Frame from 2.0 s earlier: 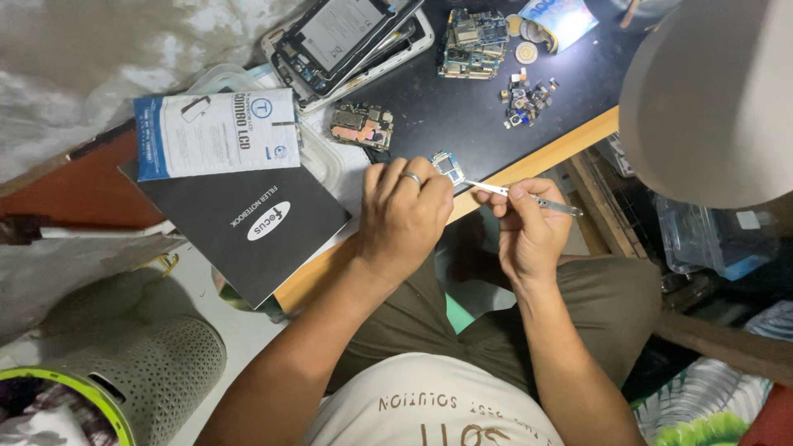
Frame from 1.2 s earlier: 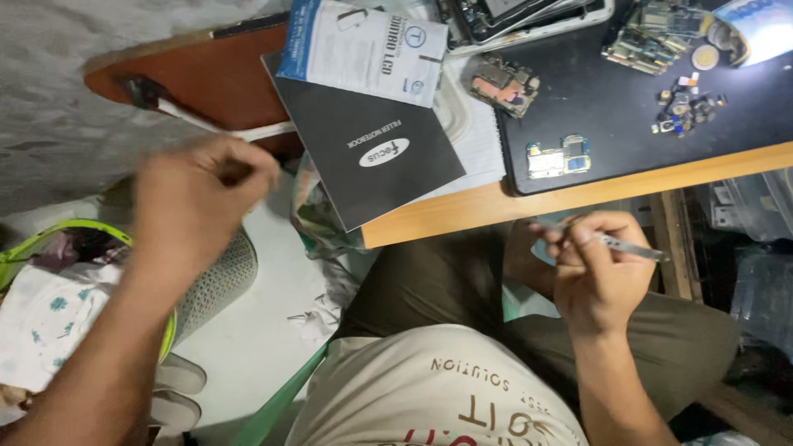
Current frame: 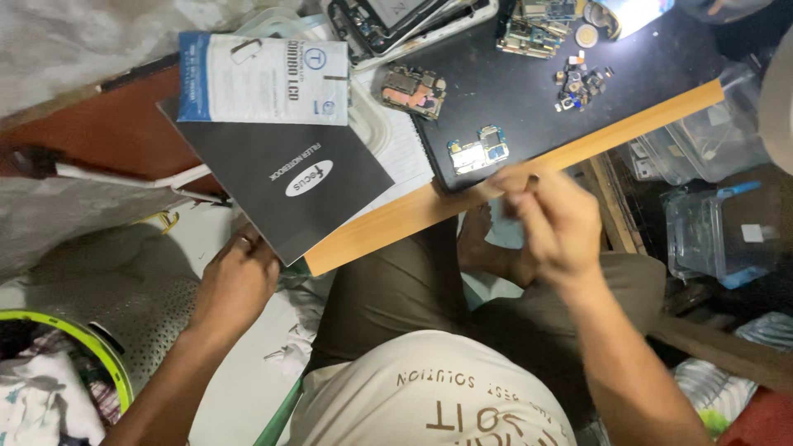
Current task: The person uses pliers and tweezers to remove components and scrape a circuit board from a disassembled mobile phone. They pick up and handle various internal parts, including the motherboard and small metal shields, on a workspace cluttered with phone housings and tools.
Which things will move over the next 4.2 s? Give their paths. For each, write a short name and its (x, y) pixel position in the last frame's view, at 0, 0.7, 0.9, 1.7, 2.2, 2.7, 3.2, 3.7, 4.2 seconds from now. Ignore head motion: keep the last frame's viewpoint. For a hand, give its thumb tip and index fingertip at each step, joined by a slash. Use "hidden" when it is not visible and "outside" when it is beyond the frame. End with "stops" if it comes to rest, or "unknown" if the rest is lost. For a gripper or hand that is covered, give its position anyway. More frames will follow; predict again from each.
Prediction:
metal tweezers: (520, 185) hidden hidden (589, 90) (569, 115) (601, 121) (588, 149) (582, 157) (577, 156)
blue circuit board with silver shield: (477, 150) (493, 133) (539, 53) (508, 79) (518, 77) (506, 99) (501, 124) (550, 8) hidden
left hand: (277, 253)/(275, 240) (228, 246)/(218, 230) (288, 247)/(286, 225) (503, 129)/(502, 37) (487, 107)/(512, 45) (471, 113)/(504, 68) (472, 148)/(493, 93) (516, 40)/outside unknown
right hand: (516, 192)/(503, 189) (513, 147)/(517, 108) (549, 84)/(569, 47) (532, 101)/(521, 99) (510, 106)/(503, 108) (531, 113)/(526, 115) (527, 137)/(518, 140) (528, 140)/(520, 129) (523, 141)/(518, 130)

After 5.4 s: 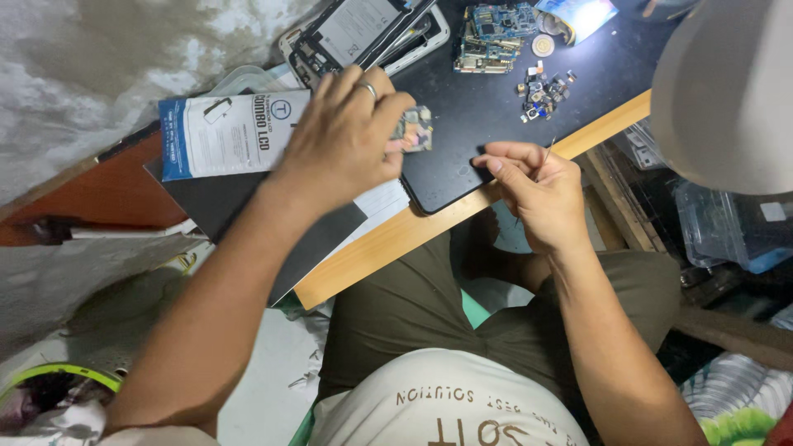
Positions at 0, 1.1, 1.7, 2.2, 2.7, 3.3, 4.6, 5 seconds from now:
metal tweezers: (544, 159) hidden (481, 240) (579, 201) (542, 178) (527, 200) (507, 227) (501, 235)
circuit board with copper foil: (406, 130) (472, 163) (456, 165) (464, 172) (468, 166) (464, 163) (464, 172) (464, 173)
left hand: (394, 144)/(407, 106) (450, 185)/(441, 140) (439, 163)/(451, 149) (455, 182)/(459, 141) (463, 173)/(455, 146) (457, 188)/(449, 157) (462, 195)/(446, 156) (458, 197)/(444, 157)
right hand: (493, 162)/(488, 149) (500, 180)/(496, 170) (468, 205)/(471, 191) (624, 169)/(559, 195) (527, 175)/(529, 163) (511, 189)/(514, 179) (488, 208)/(494, 199) (482, 212)/(490, 205)

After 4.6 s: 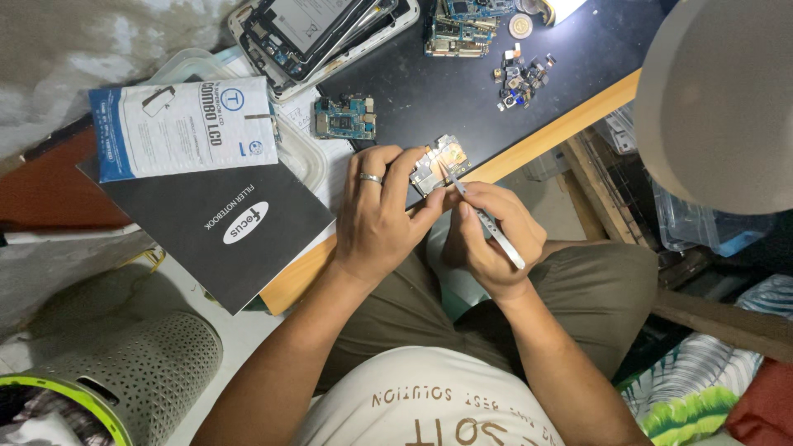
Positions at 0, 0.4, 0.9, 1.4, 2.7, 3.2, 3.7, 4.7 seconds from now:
metal tweezers: (484, 222) (478, 230) (463, 226) (461, 224) (456, 223) (536, 229) (443, 168) (443, 186)
left hand: (437, 189)/(418, 148) (433, 191)/(416, 149) (430, 189)/(414, 163) (428, 192)/(418, 170) stops
right hand: (465, 202)/(470, 193) (459, 206)/(466, 199) (443, 205)/(451, 196) (438, 205)/(447, 195) (439, 202)/(440, 190) (492, 191)/(484, 187) (438, 168)/(430, 147) (434, 163)/(441, 156)

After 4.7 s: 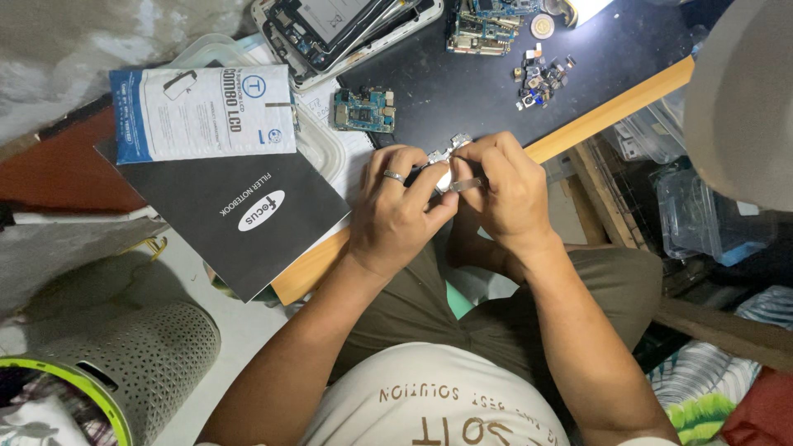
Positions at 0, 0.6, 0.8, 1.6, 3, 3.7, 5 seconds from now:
metal tweezers: (463, 185) (479, 170) (481, 170) (486, 162) (465, 133) (479, 150) (477, 171)
left hand: (448, 188)/(445, 169) (451, 189)/(445, 162) (451, 189)/(448, 160) (451, 187)/(450, 164) (452, 189)/(449, 166) (450, 188)/(449, 164) (451, 191)/(438, 151)

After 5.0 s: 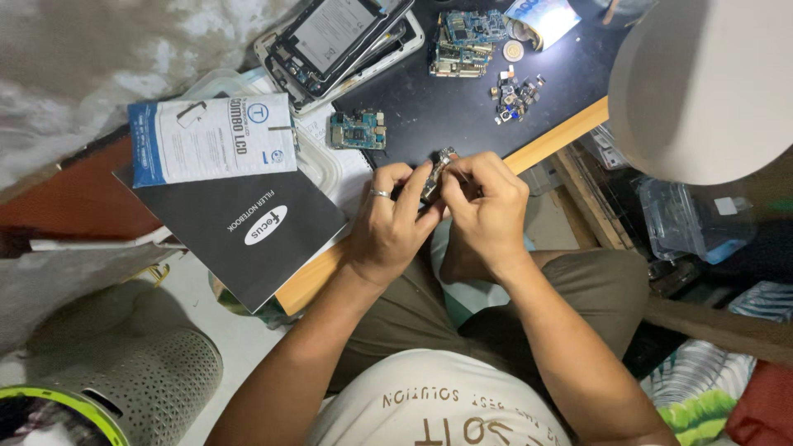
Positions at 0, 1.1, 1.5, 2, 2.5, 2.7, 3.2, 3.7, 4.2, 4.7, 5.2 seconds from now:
metal tweezers: (463, 181) (495, 180) (491, 211) (489, 219) (505, 208) (513, 194) (512, 192) (510, 196) (508, 206) (520, 192) (572, 118)
circuit board with copper foil: (437, 175) (449, 161) stops
tiny phone component with gold flex: hidden (451, 180) (455, 184) (461, 190) (466, 194) (466, 191) (463, 190) (463, 194) (464, 192) (465, 190) hidden
left hand: (440, 200)/(426, 163) (448, 190)/(447, 166) (453, 190)/(450, 185) (454, 194)/(452, 195) (462, 199)/(459, 197) (460, 197)/(457, 196) (456, 196)/(452, 196) (463, 202)/(454, 194) (459, 197)/(448, 195) (455, 195)/(446, 193) (452, 241)/(449, 238)
right hand: (449, 173)/(453, 171) (465, 181)/(464, 171) (469, 191)/(472, 183) (467, 198)/(473, 188) (472, 192)/(469, 190) (479, 188)/(472, 186) (478, 189)/(469, 186) (472, 192)/(467, 185) (468, 195)/(469, 189) (478, 187)/(474, 183) (539, 114)/(542, 109)

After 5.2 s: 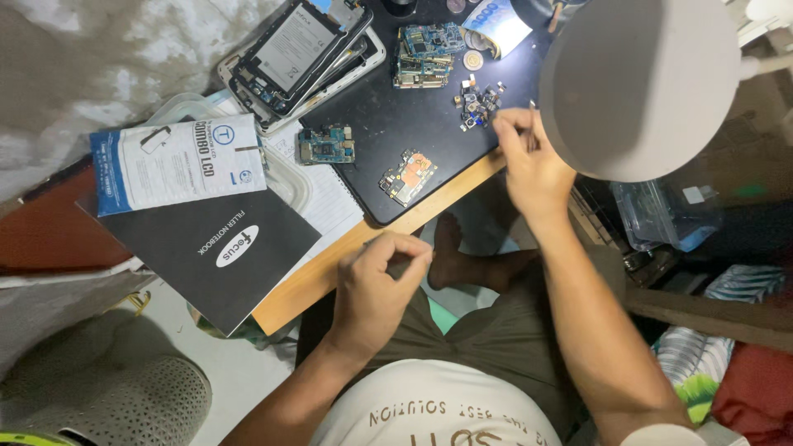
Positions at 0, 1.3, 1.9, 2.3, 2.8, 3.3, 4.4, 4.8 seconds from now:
metal tweezers: (532, 126) hidden (457, 224) (390, 175) (375, 172) (378, 169) (453, 196) (452, 194)
circuit board with copper foil: (408, 176) (408, 176) (408, 176) (379, 201) (373, 203) (371, 204) (403, 195) (407, 193)
left hand: (422, 253)/(419, 251) (219, 282)/(222, 271) (181, 361)/(173, 350) (362, 263)/(344, 253) (399, 216)/(369, 190) (396, 215)/(369, 191) (383, 200)/(377, 183) (383, 198)/(377, 194)
right hand: (500, 124)/(503, 120) (501, 207)/(498, 201) (437, 218)/(432, 208) (397, 193)/(390, 180) (389, 192)/(382, 180) (383, 192)/(383, 179) (417, 212)/(423, 166) (418, 210)/(429, 165)

